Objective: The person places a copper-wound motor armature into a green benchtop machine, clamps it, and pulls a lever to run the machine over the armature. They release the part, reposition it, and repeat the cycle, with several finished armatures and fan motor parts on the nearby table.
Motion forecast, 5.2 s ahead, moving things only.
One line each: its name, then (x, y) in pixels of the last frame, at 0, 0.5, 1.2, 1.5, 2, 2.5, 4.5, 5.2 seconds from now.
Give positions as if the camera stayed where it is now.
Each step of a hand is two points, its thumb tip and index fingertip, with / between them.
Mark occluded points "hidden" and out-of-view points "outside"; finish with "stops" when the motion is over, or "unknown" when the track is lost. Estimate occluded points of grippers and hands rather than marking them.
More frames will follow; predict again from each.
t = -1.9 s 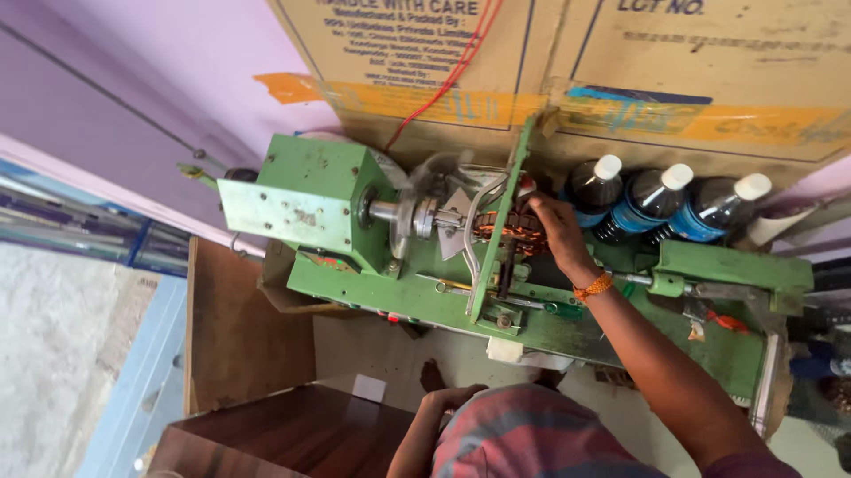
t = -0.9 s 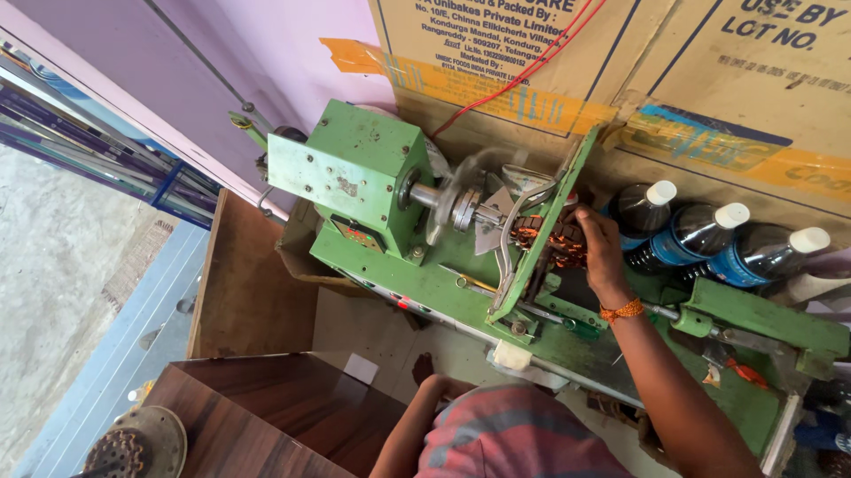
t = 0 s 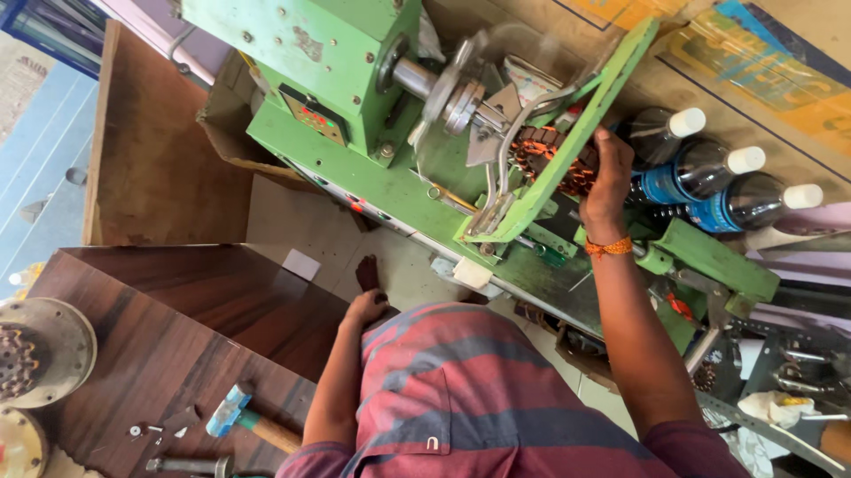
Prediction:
copper-wound motor armature: (556, 159) (565, 155) (568, 153) (568, 153) (565, 166) (565, 166) (565, 166) (584, 166)
steel lever handle: (701, 352) (701, 352) (701, 352) (701, 352) (698, 351) (696, 350) (775, 314) hidden
left hand: (398, 298)/(391, 288) (398, 297)/(394, 287) (397, 292)/(394, 283) (389, 276)/(385, 266) (261, 191)/(268, 179) (419, 174)/(418, 162) (457, 249)/(482, 206) (422, 208)/(414, 187)
right hand: (608, 135)/(602, 131) (625, 134)/(619, 129) (632, 135)/(620, 124) (629, 133)/(616, 121) (793, 258)/(774, 253) (698, 346)/(696, 352) (807, 319)/(800, 322) (568, 172)/(595, 132)

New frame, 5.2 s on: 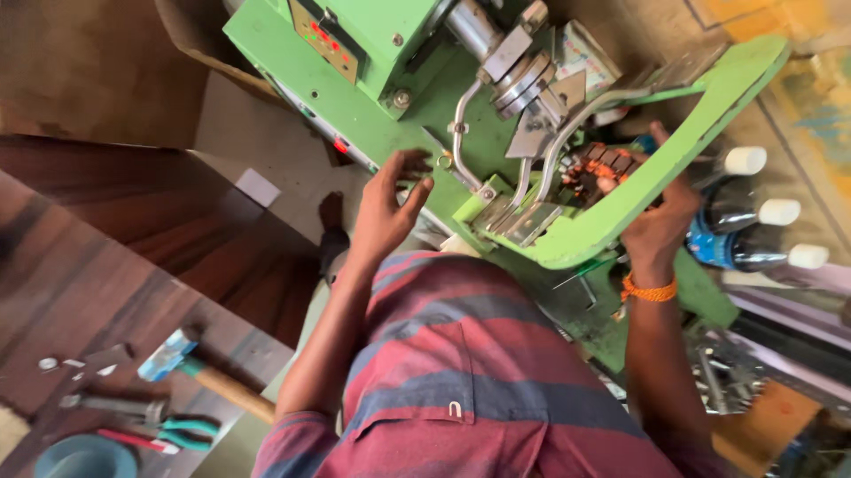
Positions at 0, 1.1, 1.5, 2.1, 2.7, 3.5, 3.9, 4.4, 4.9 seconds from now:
copper-wound motor armature: (612, 173) (608, 172) (602, 172) (590, 170) (596, 149) (591, 167) stops
steel lever handle: hidden (822, 297) (822, 297) (822, 297) (822, 297) (682, 403) (652, 381) (637, 368) (641, 386)
rotating steel winding head with bent arm: (513, 66) (513, 66) (513, 66) (513, 66) (513, 60) (510, 62) (503, 69) stops
left hand: (432, 180)/(426, 153) (546, 169)/(554, 153) (535, 180)/(543, 169) (498, 167)/(501, 135) (483, 134)/(468, 89) (483, 136)/(465, 83) (482, 141)/(473, 91) (475, 137)/(474, 102) (440, 74)/(463, 82)
right hand: (600, 179)/(640, 143) (599, 176)/(628, 153) (593, 179)/(621, 157) (581, 177)/(605, 156) (588, 155)/(610, 134) (720, 321)/(722, 311) (673, 392)/(636, 388) (648, 384)/(630, 380) (635, 245)/(646, 244)

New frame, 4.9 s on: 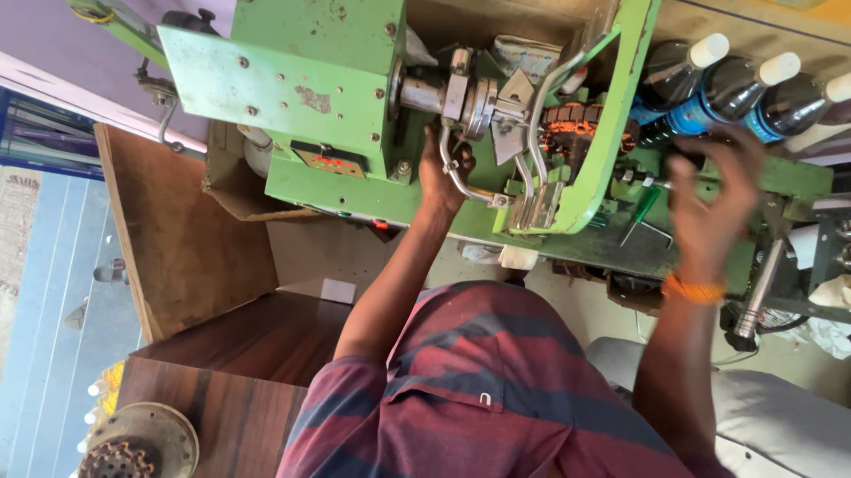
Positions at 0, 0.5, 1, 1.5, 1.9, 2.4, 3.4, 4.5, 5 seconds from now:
left hand: (427, 126)/(449, 120) (445, 58)/(457, 47) (437, 145)/(435, 121) (459, 136)/(442, 108) (443, 138)/(430, 121) (442, 65)/(449, 34) (513, 240)/(516, 206) (532, 126)/(582, 65) (515, 225)/(513, 204)
right hand: (672, 164)/(683, 156) (547, 132)/(554, 99) (555, 140)/(550, 104) (550, 136)/(553, 109) (561, 125)/(567, 88) (540, 124)/(560, 102) (559, 129)/(564, 104) (555, 129)/(578, 94) (557, 130)/(580, 97)

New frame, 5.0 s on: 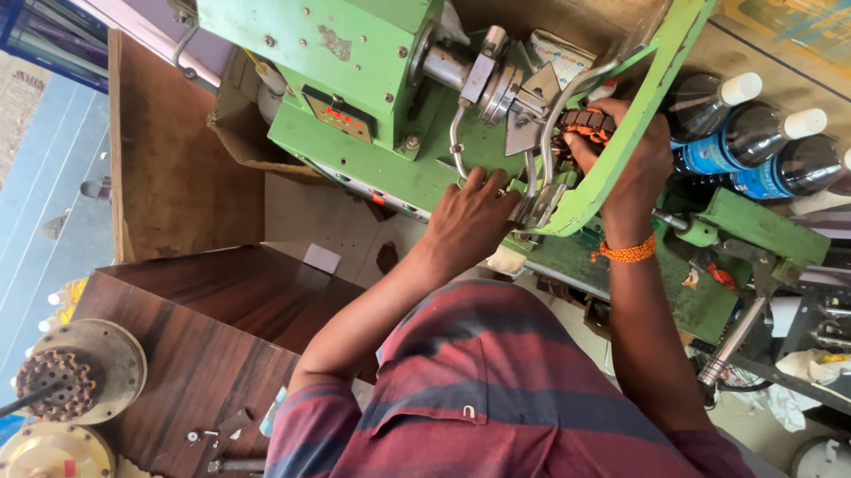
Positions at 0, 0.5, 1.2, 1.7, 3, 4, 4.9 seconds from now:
left hand: (507, 225)/(509, 204) (483, 223)/(510, 224) (473, 211)/(483, 189) (472, 55)/(494, 38) (326, 183)/(316, 174) (420, 252)/(410, 247) (439, 271)/(436, 263)
right hand: (569, 139)/(599, 110) (572, 143)/(593, 108) (571, 136)/(579, 106) (563, 139)/(578, 111) (570, 131)/(585, 110) (706, 121)/(644, 117) (587, 89)/(575, 91)

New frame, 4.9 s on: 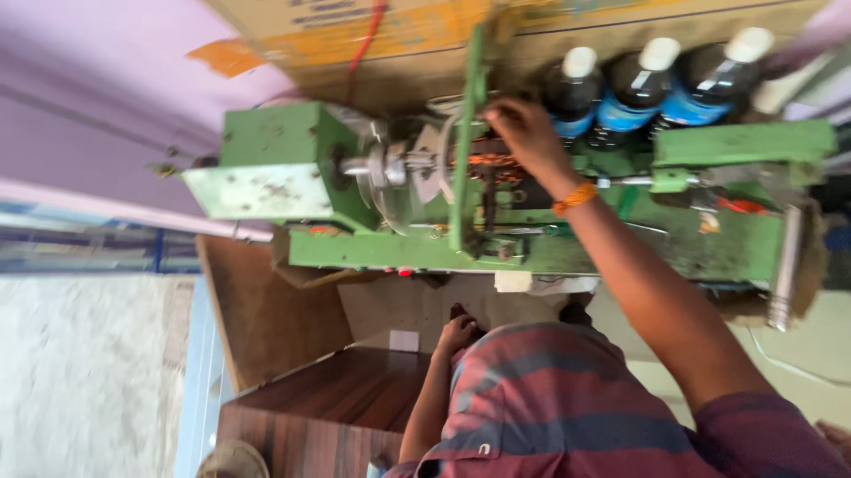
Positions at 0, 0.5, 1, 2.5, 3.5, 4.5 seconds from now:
left hand: (483, 313)/(481, 307) (481, 313)/(482, 307) (489, 307)/(488, 296) (530, 321)/(527, 315) (492, 314)/(489, 310) (493, 316)/(487, 311)
right hand: (490, 114)/(488, 119) (523, 95)/(520, 98) (533, 80)/(525, 77) (509, 111)/(509, 125) (513, 107)/(497, 129) (537, 154)/(532, 131)

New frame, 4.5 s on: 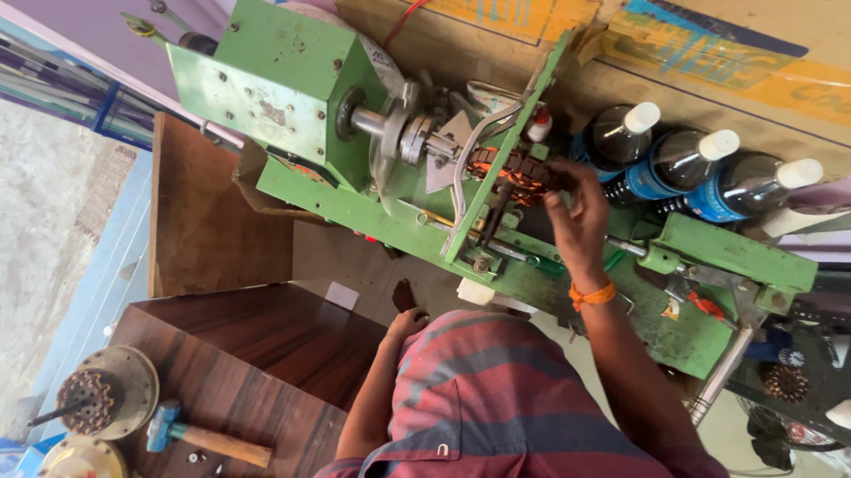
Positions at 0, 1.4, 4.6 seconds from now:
left hand: (438, 312)/(434, 305) (450, 305)/(444, 297) (414, 307)/(408, 306)
right hand: (551, 192)/(555, 165) (610, 181)/(594, 162) (728, 161)/(697, 148)

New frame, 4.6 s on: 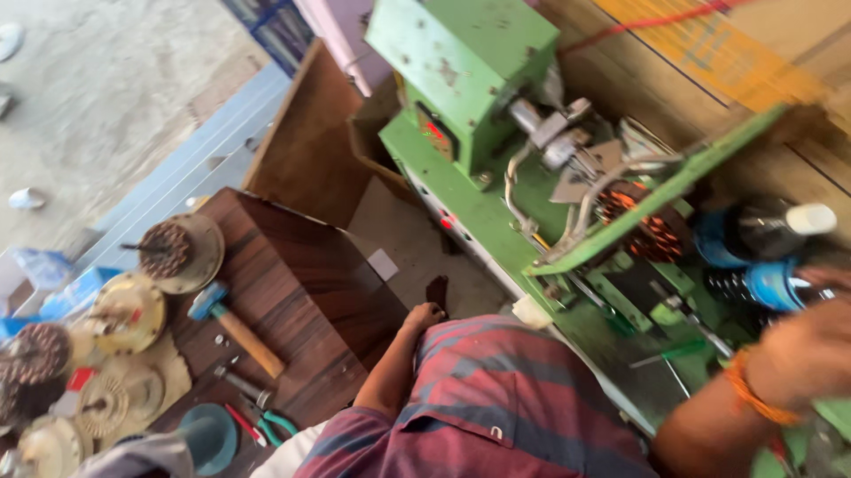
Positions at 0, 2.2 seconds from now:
left hand: (456, 307)/(450, 303) (526, 290)/(556, 248)

